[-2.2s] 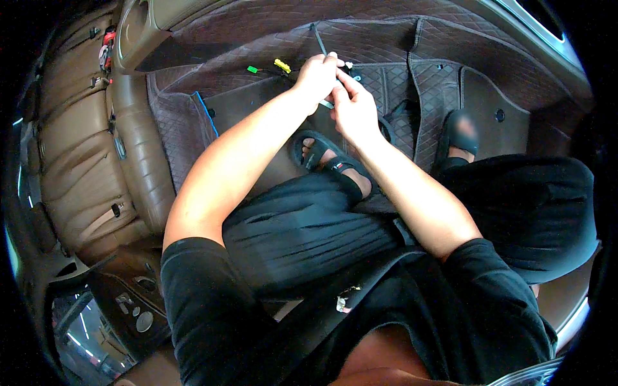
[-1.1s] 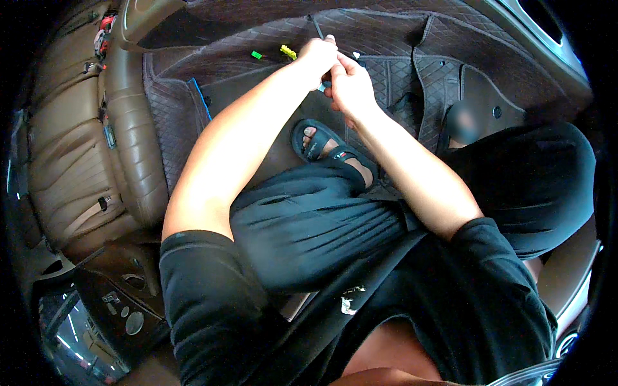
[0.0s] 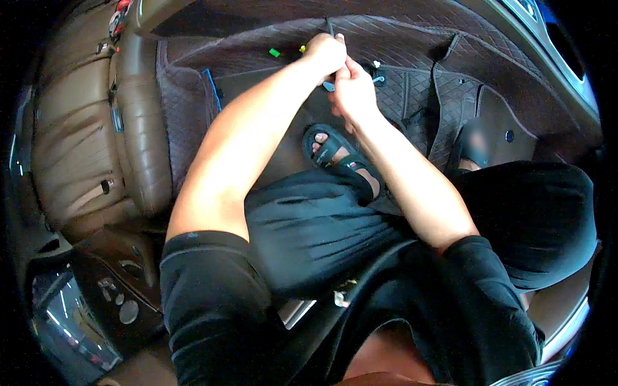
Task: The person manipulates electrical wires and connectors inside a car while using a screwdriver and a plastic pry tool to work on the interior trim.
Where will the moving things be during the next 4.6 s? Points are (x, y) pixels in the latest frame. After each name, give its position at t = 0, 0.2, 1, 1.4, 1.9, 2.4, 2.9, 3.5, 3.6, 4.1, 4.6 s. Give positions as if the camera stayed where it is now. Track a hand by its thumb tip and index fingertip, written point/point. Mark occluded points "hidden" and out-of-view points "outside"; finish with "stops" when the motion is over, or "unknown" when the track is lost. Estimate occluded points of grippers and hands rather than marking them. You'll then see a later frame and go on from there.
long-shaft screwdriver: (332, 33) (334, 54) (389, 70) (417, 85) (435, 93) (433, 84) (425, 77) (426, 59) (429, 59) (425, 65) (409, 59)
left hand: (342, 37)/(340, 56) (324, 26)/(323, 35) (360, 34)/(358, 30) (386, 13)/(389, 13) (401, 14)/(404, 18) (410, 23)/(410, 19) (421, 38)/(433, 46) (428, 42)/(438, 55) (430, 43)/(439, 57) (426, 30)/(434, 45) (405, 33)/(417, 46)
right hand: (338, 63)/(332, 55) (339, 59)/(334, 51) (386, 86)/(387, 75) (416, 94)/(416, 85) (433, 105)/(432, 93) (432, 99)/(432, 87) (428, 95)/(426, 81) (433, 83)/(427, 71) (435, 83)/(429, 72) (430, 71)/(419, 62) (422, 82)/(415, 69)

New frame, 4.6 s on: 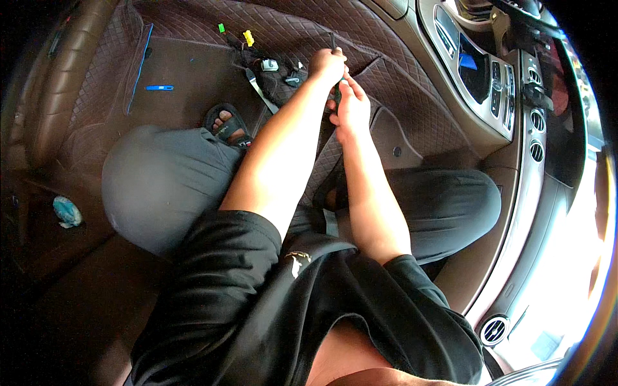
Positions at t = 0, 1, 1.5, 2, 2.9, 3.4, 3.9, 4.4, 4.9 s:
left hand: (341, 48)/(344, 62) (347, 59)/(347, 78) (339, 50)/(337, 65) (330, 56)/(337, 67) (319, 54)/(326, 63) (319, 59)/(329, 55) (327, 67)/(331, 57) (328, 76)/(330, 67) (328, 72)/(328, 63)
right hand: (344, 81)/(340, 73) (344, 75)/(339, 69) (339, 71)/(332, 64) (334, 75)/(329, 67) (334, 67)/(329, 60) (330, 57)/(328, 55) (337, 64)/(333, 62) (337, 73)/(332, 68) (337, 69)/(332, 64)

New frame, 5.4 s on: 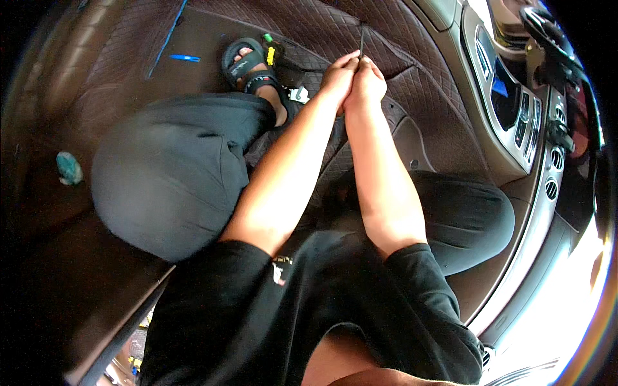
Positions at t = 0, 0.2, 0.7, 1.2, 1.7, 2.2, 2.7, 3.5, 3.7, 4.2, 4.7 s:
long-shaft screwdriver: (361, 55) (360, 51) (356, 57) (356, 46) (352, 61) (364, 74) (366, 71) (367, 71) (368, 76) (360, 76) (361, 74)
left hand: (354, 57)/(359, 52) (357, 53)/(363, 49) (353, 61)/(356, 54) (352, 45)/(354, 41) (346, 68)/(350, 62) (357, 81)/(360, 75) (362, 74)/(363, 75) (357, 73)/(363, 71) (359, 78)/(364, 75) stops
right hand: (365, 58)/(360, 55) (365, 54)/(358, 51) (362, 60)/(357, 55) (362, 46)/(355, 42) (356, 67)/(352, 60) (367, 82)/(365, 74) (370, 74)/(364, 68) (369, 73)/(365, 68) (370, 77)/(365, 71) stops

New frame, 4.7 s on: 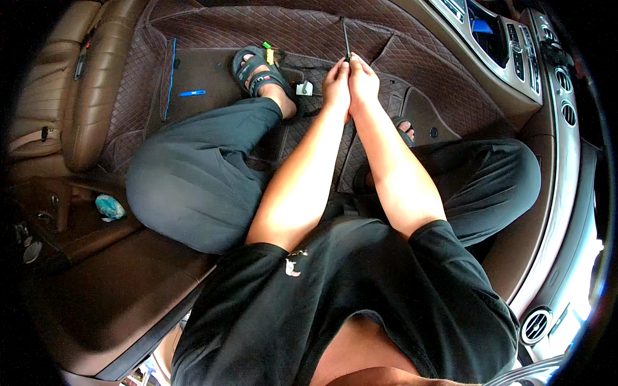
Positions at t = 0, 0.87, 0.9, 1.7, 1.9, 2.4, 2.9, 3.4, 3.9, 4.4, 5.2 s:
long-shaft screwdriver: (348, 55) (342, 53) (344, 54) (346, 51) (342, 56) (338, 55) (342, 56) (343, 49) (341, 57) (348, 56) (342, 73)
left hand: (344, 61)/(348, 57) (335, 57)/(339, 54) (337, 59)/(341, 56) (338, 57)/(343, 54) (337, 61)/(340, 56) (334, 62)/(337, 58) (338, 62)/(340, 57) (336, 54)/(338, 49) (336, 65)/(339, 60) (341, 58)/(339, 52) (357, 26)/(338, 17)
right hand: (354, 57)/(349, 53) (348, 53)/(341, 50) (349, 55)/(342, 52) (349, 53)/(344, 51) (348, 57)/(342, 55) (345, 58)/(340, 54) (349, 57)/(343, 54) (346, 52)/(340, 50) (346, 61)/(342, 57) (349, 58)/(343, 56) (338, 97)/(342, 94)

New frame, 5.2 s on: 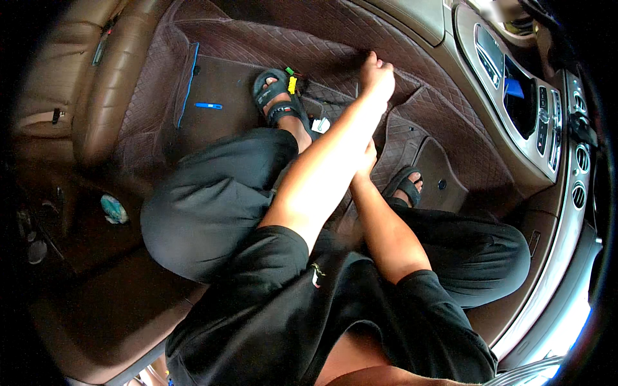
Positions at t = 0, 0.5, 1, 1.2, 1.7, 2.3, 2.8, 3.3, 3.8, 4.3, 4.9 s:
long-shaft screwdriver: (370, 112) (365, 121) (355, 116) (366, 123) (371, 128) (372, 132) (394, 129) (396, 111) (399, 106) (400, 105) (390, 101)
left hand: (396, 64)/(378, 50) (364, 32)/(334, 23) (301, 16)/(273, 7) (370, 44)/(341, 28) (390, 64)/(388, 64) (393, 70)/(396, 68) (397, 97)/(398, 106) (402, 108)/(400, 118) (404, 105)/(403, 115) (400, 105)/(402, 118) (390, 99)/(391, 112)
right hand: (361, 135)/(365, 132) (365, 130)/(366, 128) (355, 128)/(358, 125) (365, 129)/(367, 126) (370, 133)/(373, 130) (371, 135)/(374, 132) (391, 137)/(398, 133) (392, 135)/(395, 129) (392, 129)/(388, 124) (402, 121)/(392, 115) (395, 118)/(378, 115)

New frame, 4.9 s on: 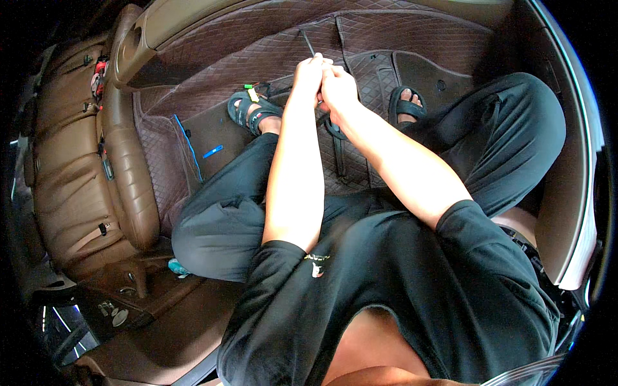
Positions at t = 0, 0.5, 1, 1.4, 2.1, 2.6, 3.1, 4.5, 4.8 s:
long-shaft screwdriver: (315, 55) (313, 52) (299, 44) (314, 64) (313, 60) (313, 62) (315, 66) (323, 63) (328, 63)
left hand: (317, 53)/(329, 61) (317, 50)/(326, 59) (305, 44)/(315, 57) (306, 74)/(315, 69) (307, 68)/(316, 63) (304, 72)/(312, 64) (308, 77)/(313, 68) (316, 73)/(322, 65) (320, 73)/(327, 66)
right hand: (325, 64)/(314, 73) (323, 60)/(312, 66) (311, 54)/(300, 59) (316, 70)/(316, 63) (316, 64)/(315, 59) (312, 68)/(313, 61) (316, 72)/(315, 65) (325, 69)/(325, 63) (329, 69)/(329, 63)

